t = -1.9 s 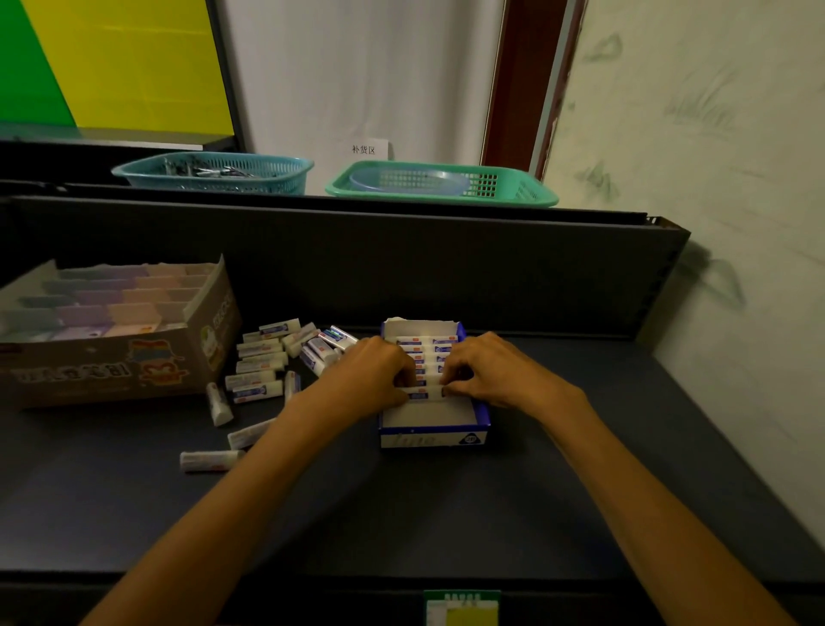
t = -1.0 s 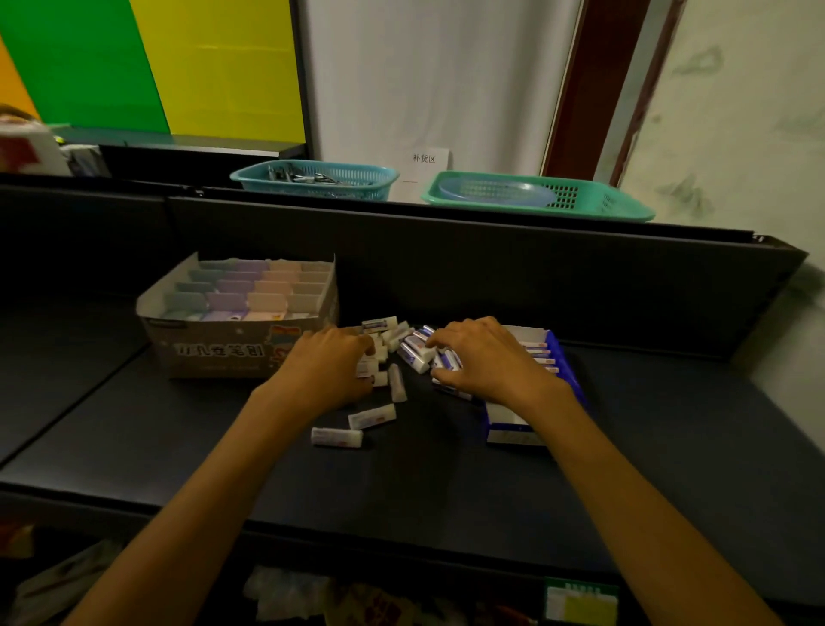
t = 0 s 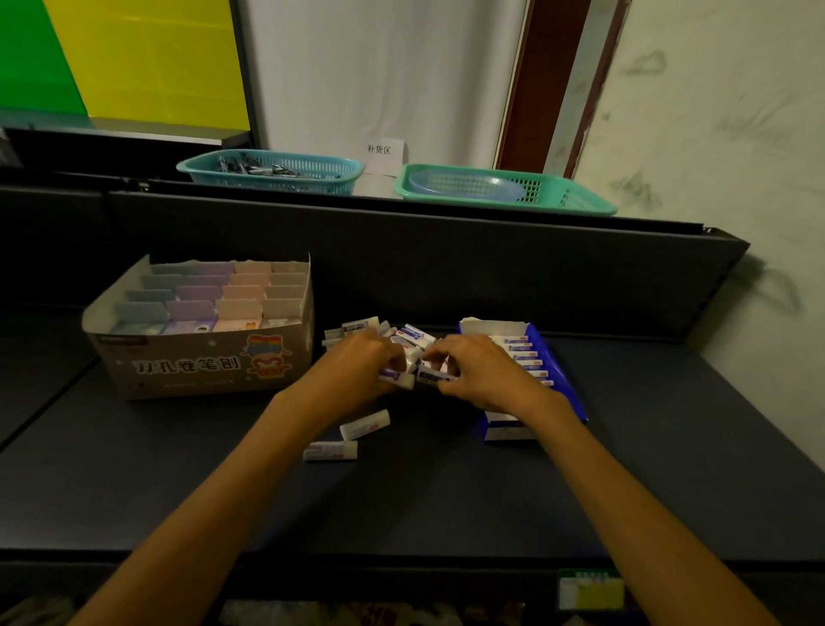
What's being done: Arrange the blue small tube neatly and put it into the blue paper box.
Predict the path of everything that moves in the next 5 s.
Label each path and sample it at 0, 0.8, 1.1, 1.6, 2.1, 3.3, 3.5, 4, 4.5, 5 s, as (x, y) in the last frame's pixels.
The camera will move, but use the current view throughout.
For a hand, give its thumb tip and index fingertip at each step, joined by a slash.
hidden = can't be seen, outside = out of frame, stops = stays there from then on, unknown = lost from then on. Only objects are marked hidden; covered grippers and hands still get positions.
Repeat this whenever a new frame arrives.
small white tube with blue label: (396, 377) (436, 349) (461, 348) (491, 356) (504, 375) (504, 400) stops
small white tube with blue label: (436, 374) (494, 345) (522, 350) (549, 354) (546, 366) (539, 400) (539, 401) (542, 402) hidden hidden
left hand: (398, 379)/(407, 362) (448, 365)/(455, 344) (467, 359)/(478, 341) (494, 363)/(505, 336) (513, 382)/(515, 357) (507, 395)/(511, 379) (506, 395)/(511, 380) (507, 396)/(510, 374) (400, 372)/(401, 337) (386, 375)/(387, 341)
right hand: (435, 383)/(420, 353) (486, 357)/(486, 334) (520, 365)/(514, 340) (546, 366)/(543, 347) (545, 381)/(541, 360) (540, 395)/(527, 383) (537, 396)/(527, 386) (536, 394)/(526, 380) (462, 369)/(451, 338) (432, 370)/(428, 341)

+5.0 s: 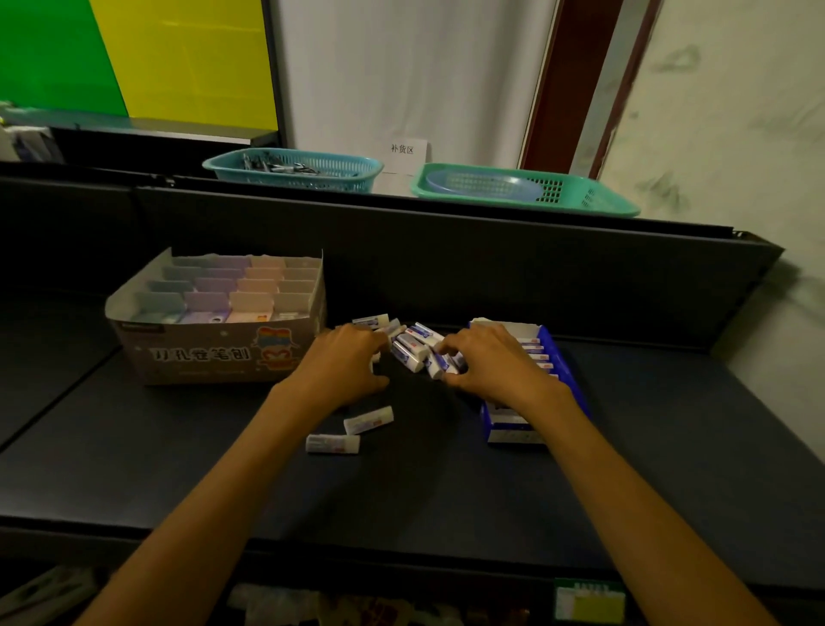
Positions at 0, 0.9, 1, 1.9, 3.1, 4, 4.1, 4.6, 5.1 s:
small white tube with blue label: hidden (405, 365) (404, 364) (412, 341) (518, 381) (513, 413) stops
small white tube with blue label: (434, 365) (445, 362) (445, 363) (463, 345) (559, 361) (550, 414) (551, 415) (550, 416) (558, 418)
left hand: (391, 372)/(394, 338) (402, 364)/(414, 350) (401, 365)/(409, 350) (415, 353)/(426, 329) (524, 392)/(530, 362) (513, 409)/(519, 394) (512, 409)/(518, 394) (512, 408)/(518, 396) (509, 389)/(514, 366)
right hand: (438, 369)/(436, 340) (439, 372)/(440, 337) (439, 369)/(440, 338) (464, 351)/(459, 327) (561, 377)/(555, 348) (554, 415)/(537, 396) (554, 416)/(537, 396) (551, 413)/(537, 401) (549, 387)/(532, 362)

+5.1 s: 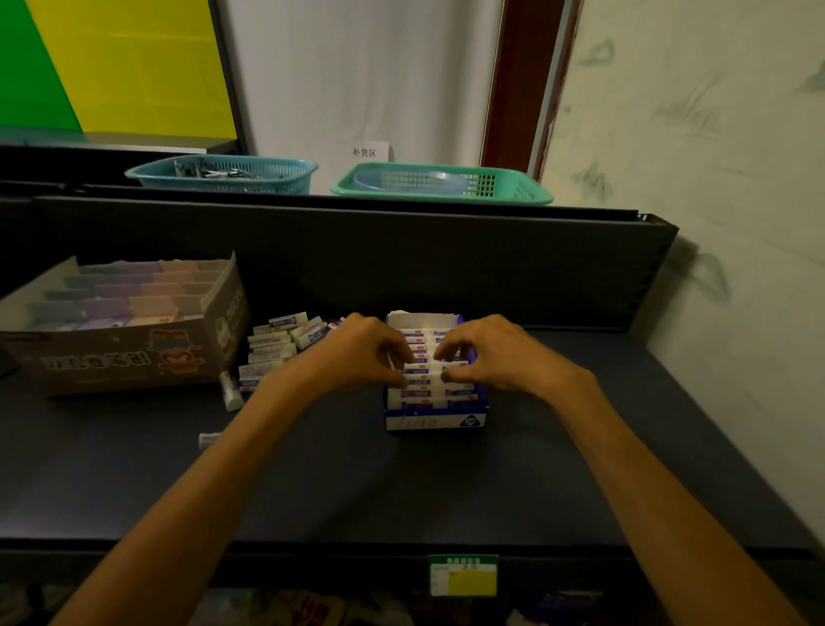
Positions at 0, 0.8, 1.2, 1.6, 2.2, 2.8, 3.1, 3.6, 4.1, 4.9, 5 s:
small white tube with blue label: hidden (319, 345) (318, 345) (323, 344) (339, 336) (385, 330) (396, 332) (410, 335) (415, 347) (416, 393) (419, 397)
small white tube with blue label: hidden (327, 359) (334, 364) (344, 365) (375, 332) (439, 326) (449, 329) (458, 327) (463, 340) (462, 389) (461, 392)
left hand: (407, 376)/(416, 354) (296, 371)/(307, 346) (318, 353)/(325, 334) (326, 342)/(325, 322) (332, 340)/(340, 318) (383, 335)/(388, 313) (396, 340)/(400, 316) (410, 344)/(414, 316) (419, 358)/(421, 330) (412, 390)/(424, 375) (412, 397)/(424, 384)
right hand: (444, 372)/(432, 350) (348, 365)/(336, 339) (347, 364)/(333, 345) (348, 363)/(343, 352) (376, 341)/(367, 325) (430, 337)/(426, 311) (444, 340)/(439, 317) (451, 333)/(455, 311) (470, 347)/(459, 328) (469, 387)/(458, 373) (469, 391)/(457, 377)

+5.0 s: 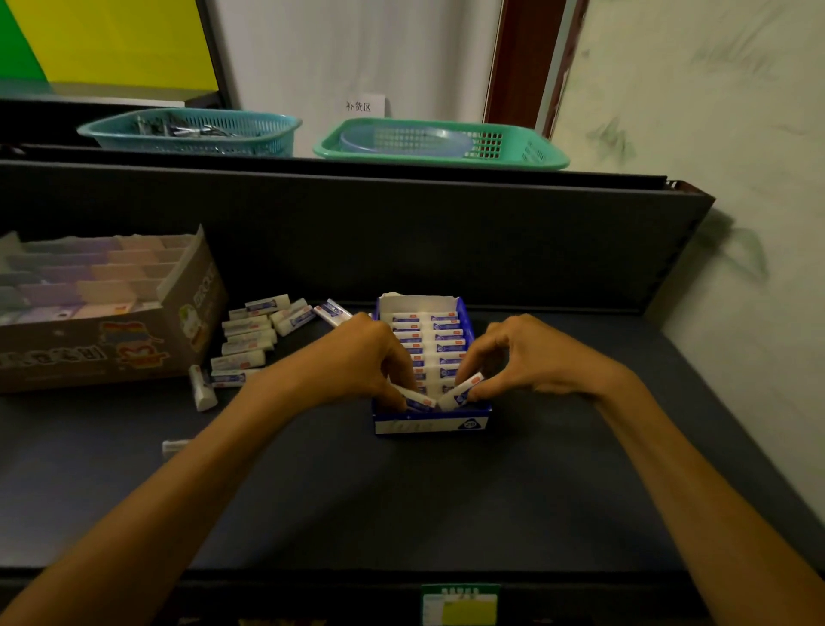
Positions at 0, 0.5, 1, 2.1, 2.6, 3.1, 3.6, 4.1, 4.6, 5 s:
small white tube with blue label: (326, 316) (326, 316) (326, 316) (326, 316) (326, 316) (326, 316) (323, 317) (313, 331) (301, 323) (292, 304)
small white tube with blue label: (338, 311) (338, 311) (338, 311) (338, 311) (338, 311) (338, 311) (338, 311) (332, 318) (331, 316) (337, 294)
left hand: (405, 397)/(418, 382) (405, 402)/(410, 394) (401, 404)/(415, 396) (403, 400)/(415, 392) (350, 340)/(356, 303) (298, 341)/(302, 306) (322, 321)/(337, 300) (313, 326)/(326, 307) (299, 324)/(311, 309) (294, 319)/(300, 293)
right hand: (469, 392)/(457, 376) (460, 400)/(456, 386) (456, 399)/(445, 390) (451, 401)/(441, 395) (414, 340)/(408, 309) (351, 333)/(345, 299) (348, 324)/(346, 297) (345, 330)/(330, 305) (337, 324)/(333, 297) (352, 305)/(339, 288)

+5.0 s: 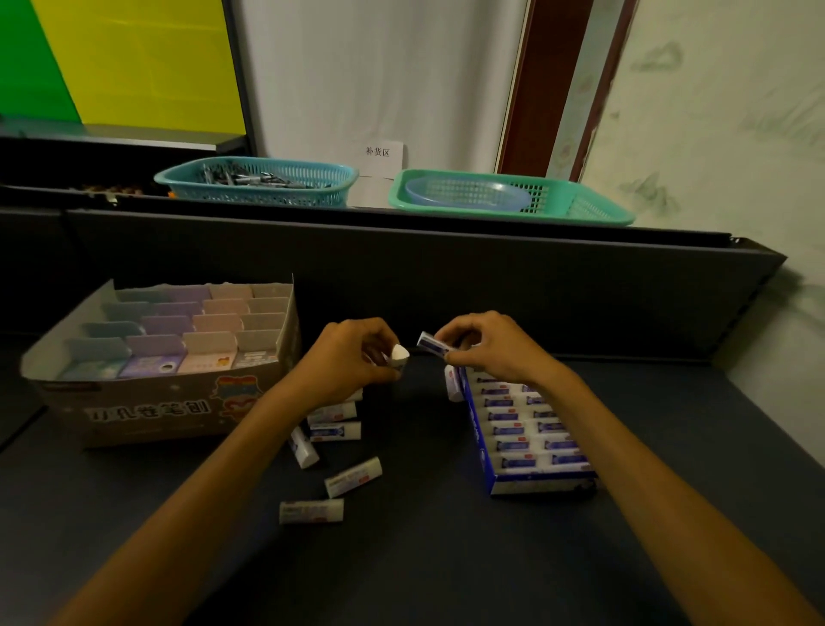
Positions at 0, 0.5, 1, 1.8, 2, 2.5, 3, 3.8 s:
small white tube with blue label: (397, 356) (422, 362) (434, 364) (486, 345) (487, 355) (487, 365) (489, 367) hidden
small white tube with blue label: (437, 346) (478, 345) (506, 344) (528, 339) (522, 349) (527, 364) (526, 364) hidden
left hand: (395, 371)/(401, 345) (426, 371)/(439, 348) (441, 373)/(451, 347) (494, 350)/(499, 328) (495, 358)/(498, 340) (489, 364)/(495, 350) (493, 368)/(498, 353) (367, 407)/(372, 368)
right hand: (447, 356)/(432, 339) (482, 363)/(475, 336) (498, 363)/(495, 335) (531, 351)/(520, 328) (521, 357)/(511, 339) (520, 364)/(507, 351) (519, 365)/(505, 352) (440, 390)/(431, 346)

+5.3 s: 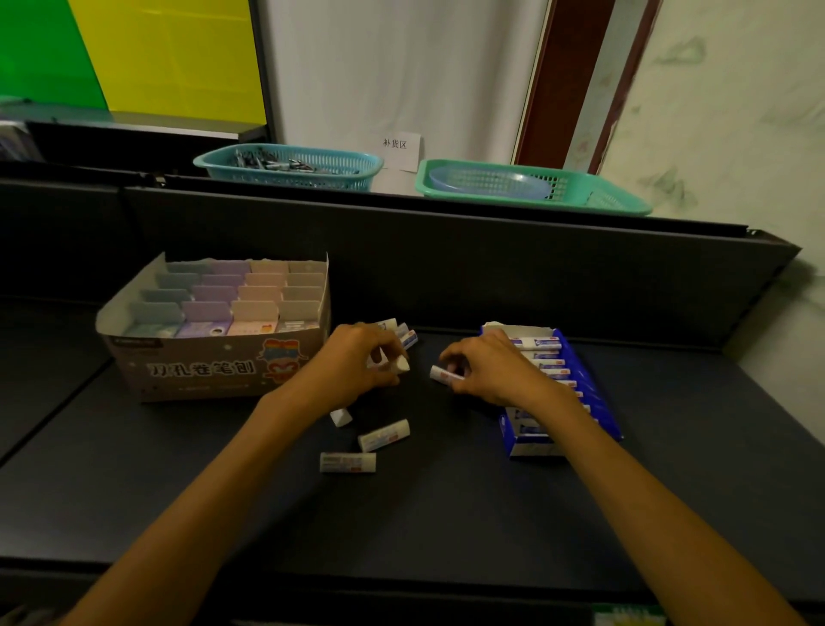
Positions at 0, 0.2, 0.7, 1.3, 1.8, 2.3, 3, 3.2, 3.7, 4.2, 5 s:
small white tube with blue label: (396, 361) (399, 348) (430, 344) (462, 333) (498, 330) (531, 337) (533, 346) (536, 347) (535, 345) (529, 350) (520, 357)
small white tube with blue label: (447, 377) (454, 362) (477, 339) (514, 329) (549, 331) (571, 334) (564, 348) (563, 349) (564, 347) (563, 351) (562, 357)
left hand: (397, 373)/(405, 351) (402, 360)/(402, 331) (425, 354)/(435, 331) (453, 344)/(461, 322) (485, 341)/(491, 318) (516, 345)/(517, 321) (520, 353)/(519, 336) (520, 352)/(520, 336) (523, 352)/(521, 334) (450, 352)/(442, 306) (357, 423)/(351, 368)
right hand: (446, 382)/(438, 350) (452, 373)/(439, 346) (476, 354)/(467, 328) (499, 342)/(496, 321) (535, 344)/(528, 320) (554, 345)/(546, 326) (547, 354)/(532, 338) (546, 353)/(532, 339) (545, 352)/(533, 336) (498, 341)/(490, 302) (410, 416)/(396, 371)

